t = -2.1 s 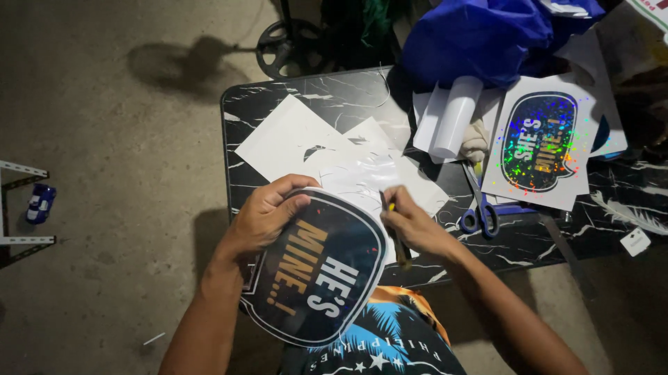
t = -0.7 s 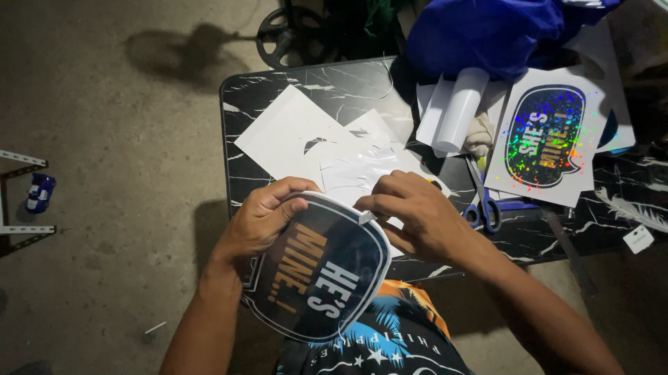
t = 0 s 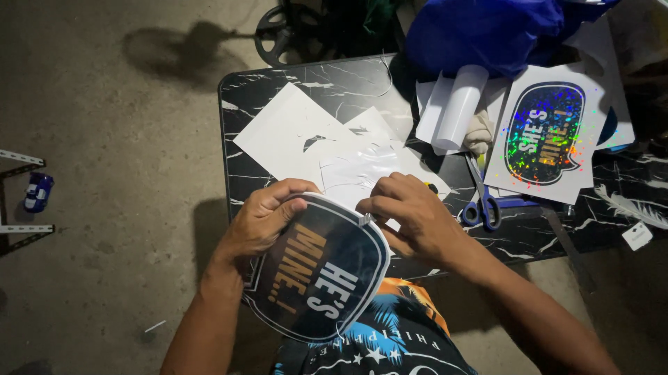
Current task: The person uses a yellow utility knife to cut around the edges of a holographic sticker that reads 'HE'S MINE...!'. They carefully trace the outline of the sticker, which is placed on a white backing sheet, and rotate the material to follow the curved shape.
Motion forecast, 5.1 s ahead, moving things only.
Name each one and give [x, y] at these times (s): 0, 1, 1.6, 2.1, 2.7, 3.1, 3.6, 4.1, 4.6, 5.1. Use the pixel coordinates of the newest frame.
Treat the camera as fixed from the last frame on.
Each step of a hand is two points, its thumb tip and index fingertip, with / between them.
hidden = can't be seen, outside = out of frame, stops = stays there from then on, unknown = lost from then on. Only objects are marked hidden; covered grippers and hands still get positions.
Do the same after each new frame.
black speech-bubble 'HE'S MINE..!' sticker sign: [316, 267] [315, 268] [319, 268] [320, 269] [320, 270] [321, 269] [322, 269] [317, 267] [312, 234] [326, 245]
yellow and black utility knife: [399, 204] [404, 219] [394, 204] [397, 209] [400, 215] [402, 218] [403, 221] [407, 235] [405, 197] [401, 196]
left hand: [303, 204]/[320, 196] [297, 201]/[313, 193] [304, 203]/[318, 195] [304, 204]/[321, 198] [304, 203]/[320, 197] [305, 202]/[322, 197] [308, 203]/[324, 198] [302, 198]/[316, 193] [278, 163]/[291, 154] [296, 162]/[297, 151]
right hand: [370, 230]/[361, 210] [376, 241]/[369, 220] [368, 226]/[362, 211] [371, 234]/[364, 215] [371, 236]/[367, 218] [366, 240]/[368, 220] [371, 242]/[370, 225] [379, 250]/[376, 233] [396, 205]/[393, 187] [376, 205]/[377, 185]

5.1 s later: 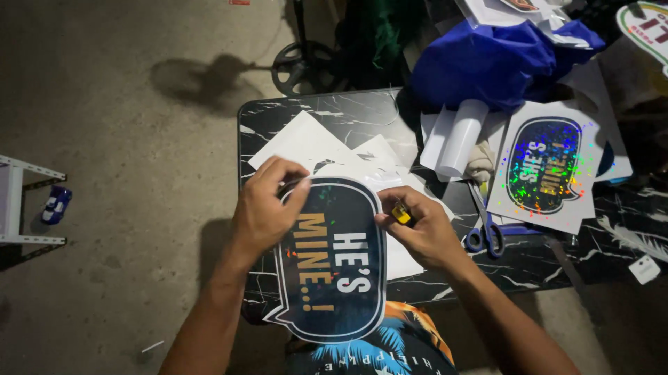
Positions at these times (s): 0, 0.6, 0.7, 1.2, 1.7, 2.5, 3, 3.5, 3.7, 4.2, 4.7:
yellow and black utility knife: [401, 214] [395, 190] [388, 189] [383, 186] [383, 188] [382, 189] [385, 182] [378, 186] [379, 188] [386, 196] [381, 186]
left hand: [304, 180]/[305, 170] [333, 189]/[336, 184] [332, 190]/[336, 187] [331, 190]/[336, 190] [330, 188]/[333, 189] [329, 191]/[332, 194] [324, 187]/[327, 187] [322, 188]/[326, 193] [323, 190]/[328, 195] [320, 189]/[324, 189] [316, 189]/[322, 192]
right hand: [377, 222]/[378, 203] [395, 174]/[382, 185] [383, 169]/[374, 185] [360, 170]/[367, 191] [362, 172]/[368, 192] [360, 175]/[366, 195] [367, 166]/[370, 189] [356, 170]/[363, 191] [359, 174]/[364, 196] [366, 182]/[369, 202] [362, 178]/[361, 194]

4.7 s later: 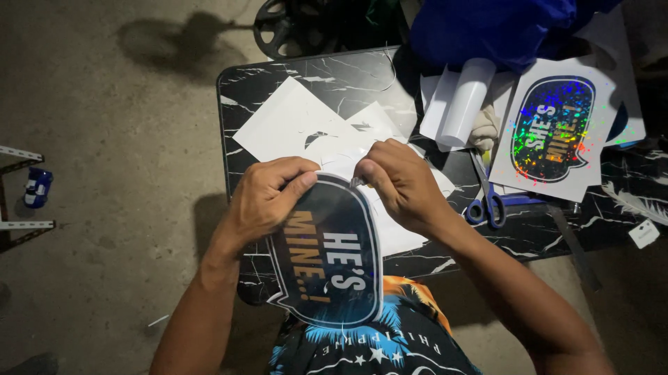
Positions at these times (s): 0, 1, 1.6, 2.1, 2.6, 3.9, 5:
yellow and black utility knife: [386, 172] [388, 176] [389, 181] [388, 196] [385, 184] [383, 197] [382, 206]
left hand: [313, 176]/[320, 178] [314, 175]/[321, 176] [309, 174]/[317, 178] [302, 173]/[312, 178] [299, 172]/[308, 177] [297, 170]/[304, 173] [293, 170]/[302, 176]
right hand: [365, 163]/[363, 180] [363, 174]/[367, 186] [362, 178]/[366, 188] [366, 190]/[368, 203] [371, 185]/[359, 177] [370, 206]/[359, 201] [369, 214]/[361, 212]

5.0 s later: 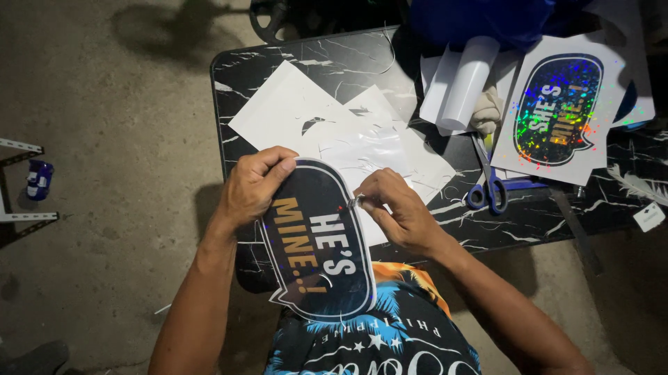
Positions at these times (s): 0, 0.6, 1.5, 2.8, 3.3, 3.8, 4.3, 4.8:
yellow and black utility knife: [383, 197] [386, 213] [380, 187] [383, 201] [383, 204] [385, 200] [384, 205] [385, 208]
right hand: [369, 206]/[361, 204] [374, 223]/[363, 215] [364, 199]/[354, 191] [366, 208]/[358, 203] [368, 212]/[360, 207] [370, 212]/[360, 202] [367, 211]/[361, 208] [369, 214]/[364, 211]

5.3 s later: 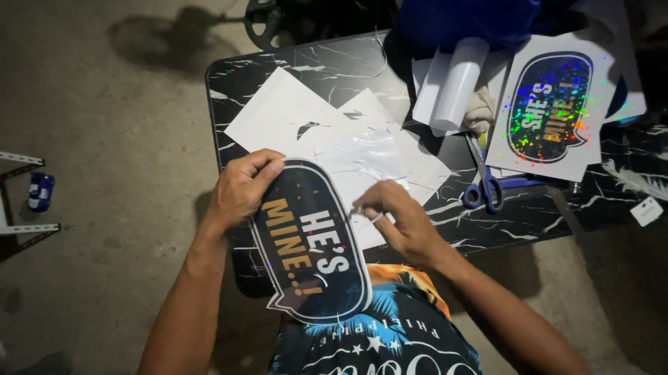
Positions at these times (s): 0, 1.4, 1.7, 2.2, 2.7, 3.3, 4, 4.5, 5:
black speech-bubble 'HE'S MINE..!' sticker sign: [310, 241] [311, 240] [310, 239] [294, 183] [315, 177] [305, 232] [318, 232] [319, 234] [322, 235]
yellow and black utility knife: [383, 210] [383, 219] [386, 215] [409, 200] [389, 213] [400, 188] [387, 191] [392, 199] [396, 191]
left hand: [282, 164]/[288, 167] [286, 163]/[293, 168] [281, 160]/[288, 164] [257, 138]/[258, 137] [276, 165]/[271, 167] [263, 150]/[271, 151] [289, 151]/[300, 155] [294, 152]/[305, 157] [299, 153]/[307, 158]
right hand: [368, 216]/[359, 210] [369, 226]/[362, 220] [373, 216]/[365, 213] [398, 195]/[403, 193] [371, 217]/[378, 199] [393, 196]/[384, 170] [373, 206]/[357, 188] [378, 213]/[363, 196] [380, 203]/[364, 188]

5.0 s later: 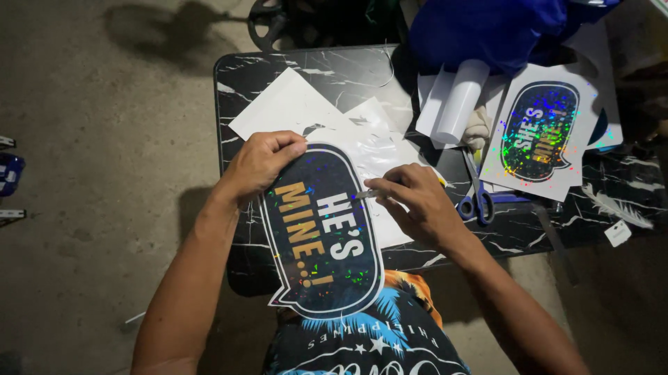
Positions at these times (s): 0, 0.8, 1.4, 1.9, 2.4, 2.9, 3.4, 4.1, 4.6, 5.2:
yellow and black utility knife: [398, 189] [394, 198] [397, 201] [397, 203] [397, 208] [401, 203] [398, 212] [397, 226] [399, 238] [392, 247]
right hand: [381, 201]/[367, 184] [378, 212]/[366, 191] [380, 212]/[370, 193] [381, 214]/[369, 196] [383, 223]/[370, 203] [385, 215]/[372, 196] [382, 225]/[371, 207] [388, 242]/[375, 220] [392, 251]/[375, 228] [373, 252]/[380, 227]

